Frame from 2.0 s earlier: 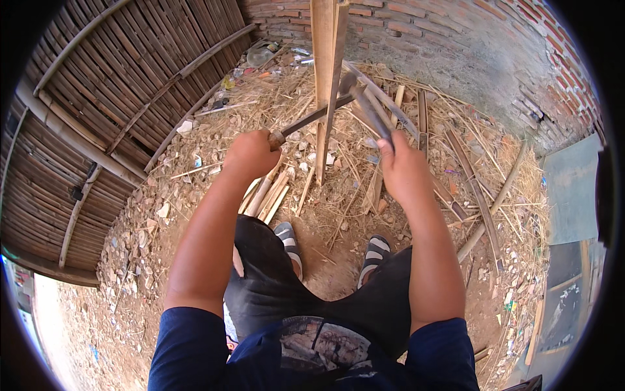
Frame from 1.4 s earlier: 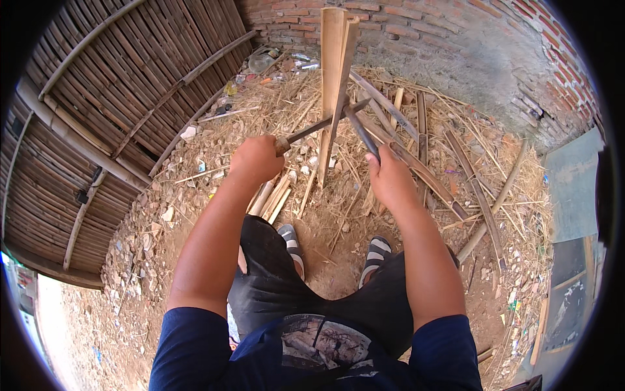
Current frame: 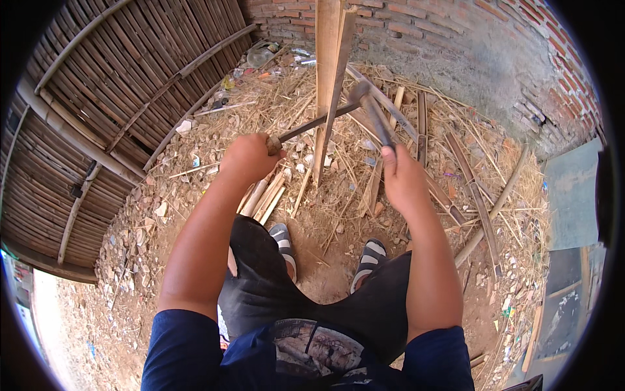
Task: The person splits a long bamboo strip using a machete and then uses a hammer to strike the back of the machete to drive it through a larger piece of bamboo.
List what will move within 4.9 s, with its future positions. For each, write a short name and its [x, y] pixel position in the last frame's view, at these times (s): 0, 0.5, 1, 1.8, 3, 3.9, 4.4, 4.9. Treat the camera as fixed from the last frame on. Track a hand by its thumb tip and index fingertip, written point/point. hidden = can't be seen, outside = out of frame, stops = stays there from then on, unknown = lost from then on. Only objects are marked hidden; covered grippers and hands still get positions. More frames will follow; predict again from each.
hammer: [375, 118] [389, 105] [362, 121] [414, 92] [380, 106] [368, 125] [402, 98] [356, 159]
large half-round bamboo piece: [329, 84] [321, 82] [331, 84] [332, 88] [334, 87] [324, 84] [318, 85] [307, 81]
left hand: [285, 155]/[264, 152] [278, 155]/[261, 152] [284, 158]/[266, 155] [284, 162]/[267, 158] [281, 157]/[267, 154] [280, 154]/[264, 151] [275, 156]/[259, 154] [270, 157]/[256, 156]
right hand: [384, 149]/[389, 161] [411, 140]/[407, 160] [375, 144]/[379, 156] [415, 135]/[401, 148] [386, 139]/[381, 156] [378, 146]/[383, 161] [396, 137]/[391, 150] [377, 171]/[389, 184]

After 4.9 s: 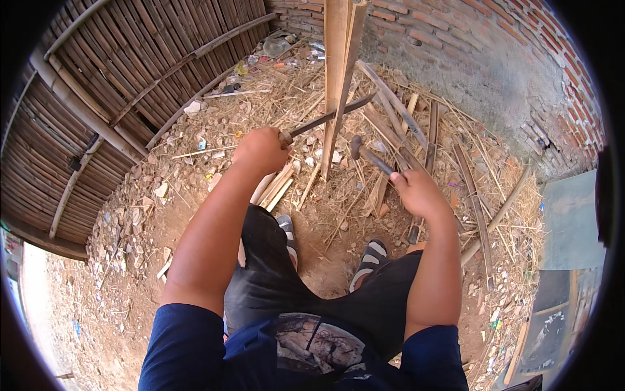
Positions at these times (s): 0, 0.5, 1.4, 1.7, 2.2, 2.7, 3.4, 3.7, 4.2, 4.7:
machete with wooden handle: [320, 120] [335, 128] [338, 129] [331, 124] [338, 128] [331, 129] [330, 127] [323, 126] [325, 128] [331, 134]
hammer: [375, 161] [380, 130] [409, 116] [390, 129] [440, 113] [405, 114] [441, 114] [359, 188] [424, 108] [381, 131]
large half-round bamboo piece: [336, 78] [363, 88] [362, 90] [352, 83] [358, 86] [351, 85] [346, 81] [335, 81] [341, 80] [355, 84]
left hand: [289, 149]/[274, 146] [302, 152]/[287, 148] [302, 153]/[290, 147] [301, 151]/[288, 146] [307, 156]/[290, 153] [300, 155]/[287, 151] [297, 155]/[284, 149] [292, 155]/[280, 150] [295, 156]/[281, 150] [302, 159]/[288, 153]
right hand: [394, 175]/[403, 188] [393, 150]/[397, 158] [414, 148]/[407, 163] [395, 155]/[399, 167] [426, 147]/[418, 157] [411, 147]/[406, 161] [425, 149]/[412, 156] [369, 193]/[379, 202] [425, 145]/[417, 158] [391, 153]/[391, 166]

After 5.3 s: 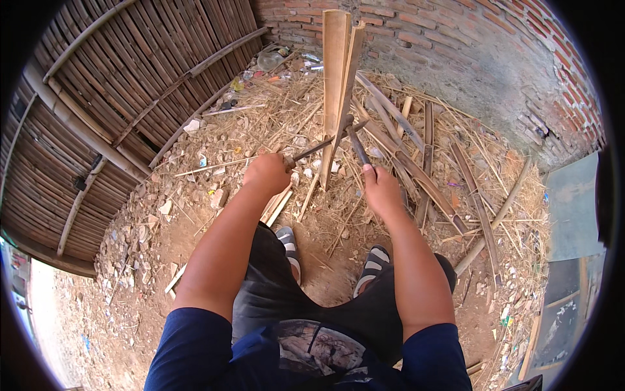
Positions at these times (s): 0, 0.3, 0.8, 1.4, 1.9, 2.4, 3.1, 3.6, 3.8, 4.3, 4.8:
machete with wooden handle: [319, 147] [317, 144] [304, 147] [315, 147] [317, 149] [311, 145] [302, 144] [305, 148] [304, 147] [307, 149] [309, 150]
hammer: [356, 146] [406, 120] [355, 156] [362, 142] [378, 126] [356, 170] [351, 206] [399, 108] [351, 143] [351, 147] [394, 118]
large half-round bamboo piece: [335, 96] [327, 92] [309, 91] [333, 92] [339, 95] [326, 90] [313, 93] [318, 96] [314, 94] [320, 95] [327, 96]
right hand: [368, 165]/[372, 178] [392, 155]/[389, 164] [373, 173]/[381, 185] [370, 164]/[377, 174] [389, 154]/[387, 168] [370, 179]/[377, 192] [364, 202]/[376, 210] [386, 144]/[385, 154] [361, 162]/[368, 173] [362, 164]/[369, 174] [379, 151]/[379, 160]

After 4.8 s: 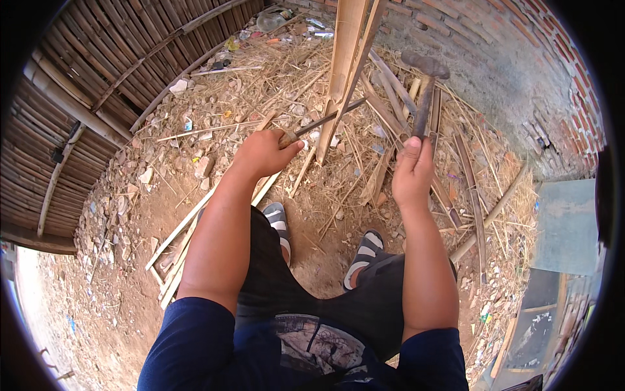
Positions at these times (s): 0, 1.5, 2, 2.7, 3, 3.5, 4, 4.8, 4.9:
machete with wooden handle: [317, 123] [311, 125] [307, 123] [308, 129] [320, 128] [316, 130] [308, 132] [323, 136] [323, 135]
hammer: [424, 104] [426, 102] [355, 155] [364, 120] [379, 122] [425, 98] [380, 107] [410, 102] [391, 116]
large half-round bamboo piece: [346, 65] [325, 68] [320, 65] [327, 66] [346, 71] [337, 71] [324, 68] [350, 78] [351, 79]
left hand: [299, 146]/[276, 150] [287, 157]/[267, 151] [284, 156]/[266, 149] [285, 160]/[270, 150] [296, 160]/[279, 151] [293, 161]/[277, 153] [289, 162]/[272, 154] [297, 165]/[281, 157] [299, 164]/[282, 157]
right hand: [403, 138]/[397, 146] [414, 139]/[406, 147] [371, 166]/[380, 179] [379, 142]/[381, 159] [389, 148]/[390, 160] [409, 135]/[400, 144] [390, 138]/[386, 153] [406, 137]/[396, 145] [388, 147]/[385, 157]

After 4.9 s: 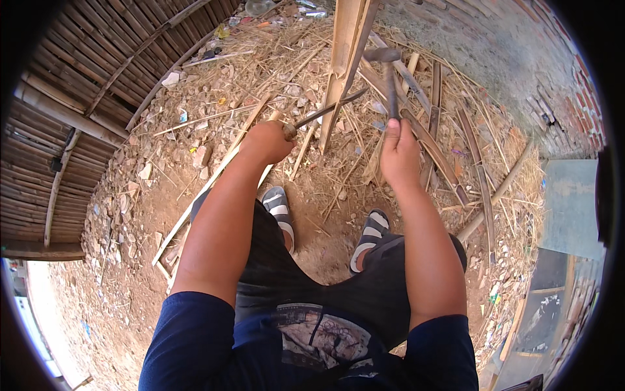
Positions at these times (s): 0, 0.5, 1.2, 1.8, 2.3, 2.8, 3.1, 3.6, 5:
machete with wooden handle: [319, 113] [313, 112] [311, 111] [311, 113] [307, 114] [308, 121] [309, 119] [306, 123] [313, 117]
hammer: [390, 89] [398, 75] [410, 68] [384, 78] [354, 123] [355, 119] [363, 91] [349, 118] [464, 66]
large half-round bamboo piece: [345, 54] [331, 50] [325, 50] [322, 48] [313, 48] [327, 52] [319, 49] [316, 47] [330, 47]
right hand: [387, 122]/[386, 133] [396, 110]/[387, 125] [399, 106]/[390, 119] [390, 108]/[385, 124] [368, 136]/[372, 150] [364, 137]/[369, 147] [374, 116]/[373, 134] [358, 136]/[362, 150] [449, 96]/[430, 105]

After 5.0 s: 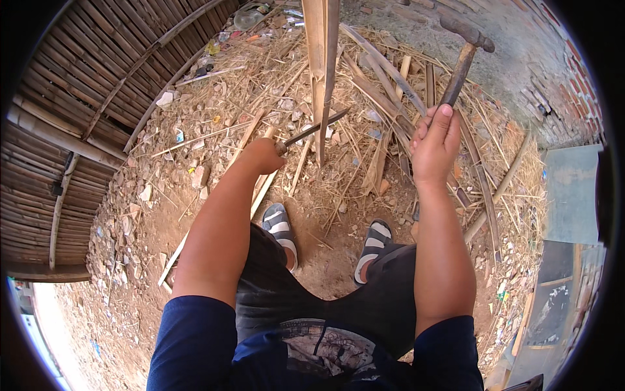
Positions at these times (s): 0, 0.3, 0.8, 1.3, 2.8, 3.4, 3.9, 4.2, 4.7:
machete with wooden handle: [309, 132] [308, 137] [314, 133] [303, 130] [305, 131] [304, 135] [312, 136] [313, 142] [316, 143]
hammer: [459, 72] [352, 135] [414, 60] [345, 130] [347, 124] [339, 130] [352, 119] [350, 131] [344, 146]
large half-round bamboo piece: [321, 59] [332, 58] [337, 58] [307, 61] [306, 62] [312, 62] [328, 63] [339, 62] [341, 65]
left hand: [287, 163]/[271, 154] [286, 163]/[276, 155] [289, 162]/[278, 154] [283, 162]/[272, 157] [289, 162]/[275, 158] [288, 163]/[275, 158] [294, 165]/[283, 160] stops
right hand: [445, 106]/[426, 116] [361, 147]/[368, 158] [412, 91]/[392, 110] [354, 143]/[358, 159] [356, 140]/[357, 156] [345, 150]/[350, 161] [356, 142]/[361, 151] [357, 146]/[360, 159] [351, 159]/[356, 167]

